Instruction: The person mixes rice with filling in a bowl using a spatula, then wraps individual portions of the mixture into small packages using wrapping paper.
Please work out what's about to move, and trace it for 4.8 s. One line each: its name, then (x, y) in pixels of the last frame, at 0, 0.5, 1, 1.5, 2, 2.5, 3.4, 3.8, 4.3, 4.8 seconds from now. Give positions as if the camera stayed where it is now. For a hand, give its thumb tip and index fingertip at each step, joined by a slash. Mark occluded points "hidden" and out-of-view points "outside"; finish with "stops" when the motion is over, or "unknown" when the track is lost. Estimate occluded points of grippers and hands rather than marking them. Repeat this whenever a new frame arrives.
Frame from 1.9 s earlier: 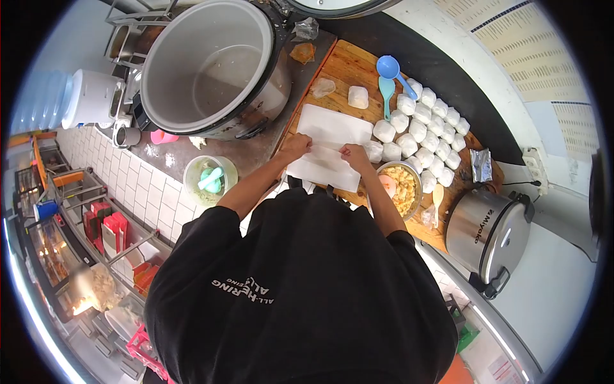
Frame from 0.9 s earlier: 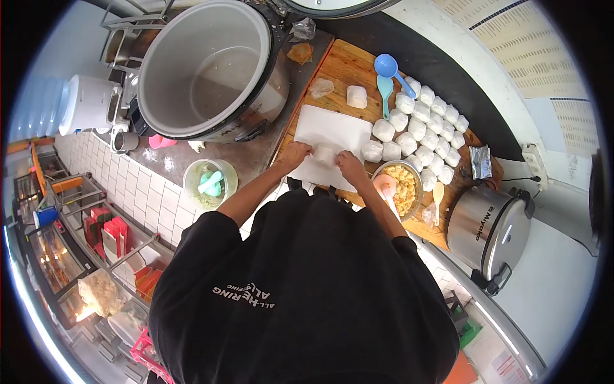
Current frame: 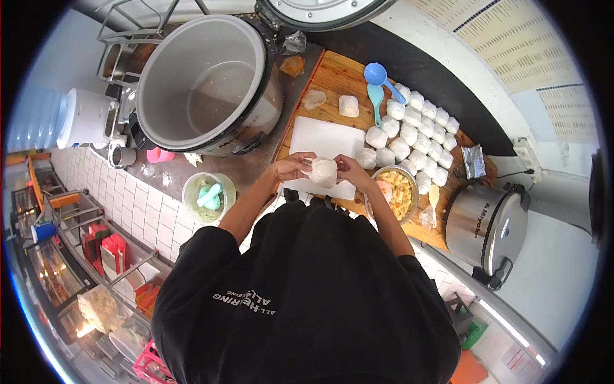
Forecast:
white paper-wrapped rice packet: (323, 172) (348, 161) (396, 200) (406, 206) (421, 213) (434, 206) (433, 192) stops
pink plastic scoop: (385, 191) (385, 191) (385, 191) (385, 191) (385, 191) (385, 191) (397, 201) (394, 189) (387, 202) (393, 198)
peach rice paddle: (434, 201) (434, 201) (434, 201) (434, 201) (438, 212) stops
left hand: (313, 169)/(318, 163) (358, 177)/(353, 158) (403, 233)/(418, 201) (426, 200)/(427, 200) (437, 225)/(436, 204) (442, 218)/(444, 200) (367, 190)/(365, 187) (368, 194)/(370, 184) (371, 194)/(371, 181) (373, 198)/(373, 187)
right hand: (333, 175)/(332, 166) (358, 172)/(363, 163) (425, 199)/(413, 186) (429, 215)/(430, 209) (428, 225)/(441, 222) (448, 217)/(444, 212) (394, 209)/(397, 207) (396, 197)/(402, 187) (393, 206)/(396, 201) (400, 196)/(404, 189)

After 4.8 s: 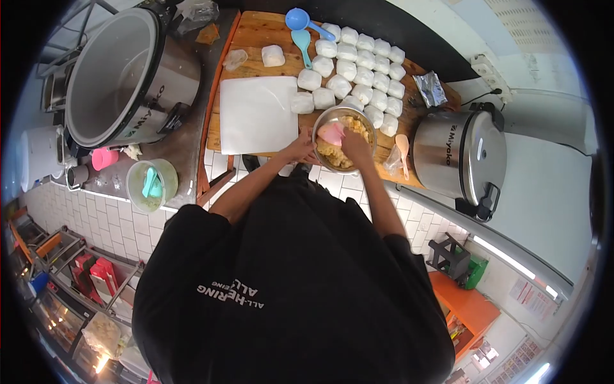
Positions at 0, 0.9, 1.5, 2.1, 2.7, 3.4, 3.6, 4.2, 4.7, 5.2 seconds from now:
pink plastic scoop: (333, 133) (346, 130) (332, 137) (283, 116) (253, 115) (328, 134) stops
left hand: (317, 142)/(315, 130) (316, 146)/(315, 137) (319, 150)/(319, 138) (241, 149)/(244, 136) (239, 164)/(244, 141) (234, 161)/(236, 146) (225, 119)/(226, 113) (230, 95)/(232, 90) (234, 94)/(237, 85) (240, 96)/(244, 83)
right hand: (347, 133)/(351, 125) (351, 146)/(350, 147) (336, 152)/(338, 150) (298, 128)/(293, 125) (273, 133)/(262, 112) (338, 146)/(341, 136) (342, 148)/(344, 141) (263, 93)/(264, 86) (264, 97)/(266, 97) (262, 103)/(262, 101)

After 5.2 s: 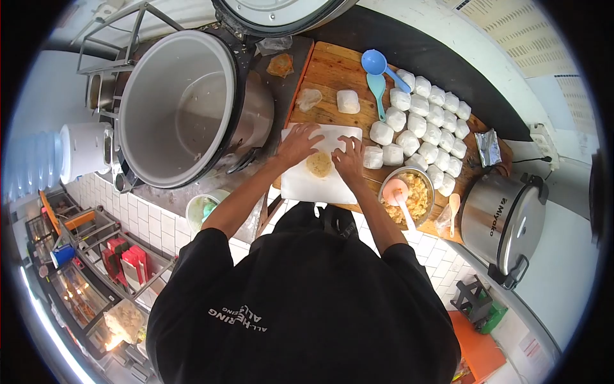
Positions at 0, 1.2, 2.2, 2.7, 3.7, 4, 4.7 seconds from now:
white paper wrapper for a rice packet: (319, 164) (321, 163) (322, 163) (319, 169) (317, 179) stops
left hand: (315, 147)/(321, 134) (325, 140)/(325, 136) (302, 191)/(297, 181) (298, 145)/(296, 130) (309, 204)/(312, 197) (310, 189)/(310, 184) (303, 169)/(302, 164)
right hand: (336, 156)/(337, 154) (336, 148)/(339, 137) (336, 194)/(350, 187) (341, 144)/(345, 132) (323, 176)/(319, 172) (322, 182)/(321, 176) (333, 169)/(335, 164)

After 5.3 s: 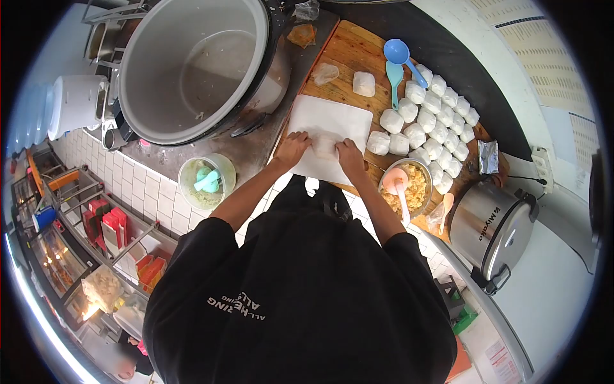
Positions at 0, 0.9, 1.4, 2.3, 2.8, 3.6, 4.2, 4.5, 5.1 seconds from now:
white paper wrapper for a rice packet: (324, 147) (325, 142) (326, 156) (412, 192) (410, 186) (435, 201) stops
pink plastic scoop: (397, 183) (397, 183) (397, 183) (397, 183) (397, 183) (397, 183) (404, 174) (401, 174) (399, 168)
left hand: (308, 148)/(308, 143) (310, 138)/(309, 131) (318, 150)/(317, 144) (426, 220)/(431, 196) (431, 186)/(425, 186) (391, 184)/(383, 177) (385, 180)/(381, 178) stops
right hand: (337, 151)/(339, 147) (339, 144)/(337, 137) (331, 166)/(330, 155) (440, 190)/(433, 175) (425, 201)/(425, 191) (440, 203)/(449, 202) (425, 210)/(429, 202) (418, 202)/(420, 197) (414, 192)/(416, 189)

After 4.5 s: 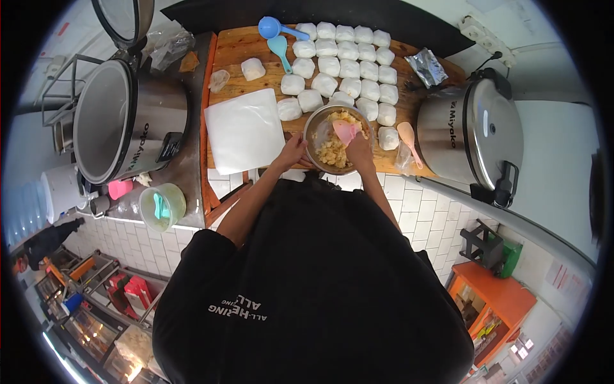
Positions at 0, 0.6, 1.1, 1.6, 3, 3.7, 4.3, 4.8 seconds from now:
pink plastic scoop: (346, 132) (338, 128) (334, 138) (342, 131) (329, 129) (333, 126) (243, 133) (247, 131)
left hand: (308, 143)/(308, 142) (309, 143)/(310, 142) (309, 145)/(313, 142) (308, 146)/(311, 146) (308, 149)/(311, 147) (259, 152)/(263, 145) (236, 161)/(217, 144) (237, 161)/(217, 143)
right hand: (354, 142)/(356, 137) (344, 134)/(348, 131) (328, 153)/(332, 152) (345, 145)/(351, 134) (335, 144)/(341, 141) (342, 146)/(338, 143) (252, 144)/(240, 127) (255, 151)/(242, 131)

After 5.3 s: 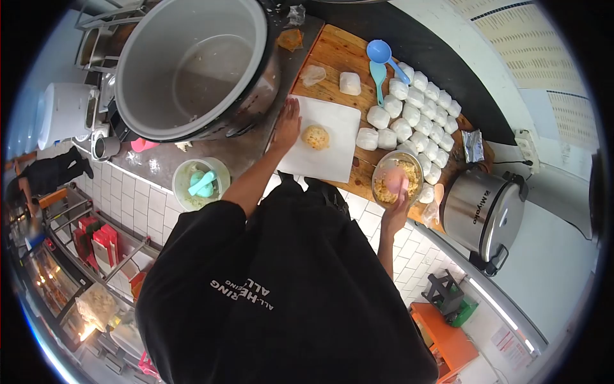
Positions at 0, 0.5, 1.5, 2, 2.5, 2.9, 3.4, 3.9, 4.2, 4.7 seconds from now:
white paper wrapper for a rice packet: (318, 138) (318, 138) (316, 139) (315, 141) (315, 145) (316, 149) stops
left hand: (300, 118)/(297, 103) (304, 117)/(308, 112) (298, 123)/(297, 110) (298, 157)/(291, 151) (296, 117)/(299, 109) (301, 138)/(303, 136) (302, 178)/(308, 168) (308, 150)/(310, 145) (310, 140)/(309, 136) (302, 142)/(302, 137)
right hand: (398, 198)/(406, 191) (346, 132)/(351, 129) (340, 124)/(343, 116) (333, 158)/(345, 156) (344, 123)/(344, 116) (333, 142)/(325, 134) (325, 160)/(319, 147) (323, 147)/(323, 145) (325, 149)/(331, 144) (332, 147)/(334, 141)

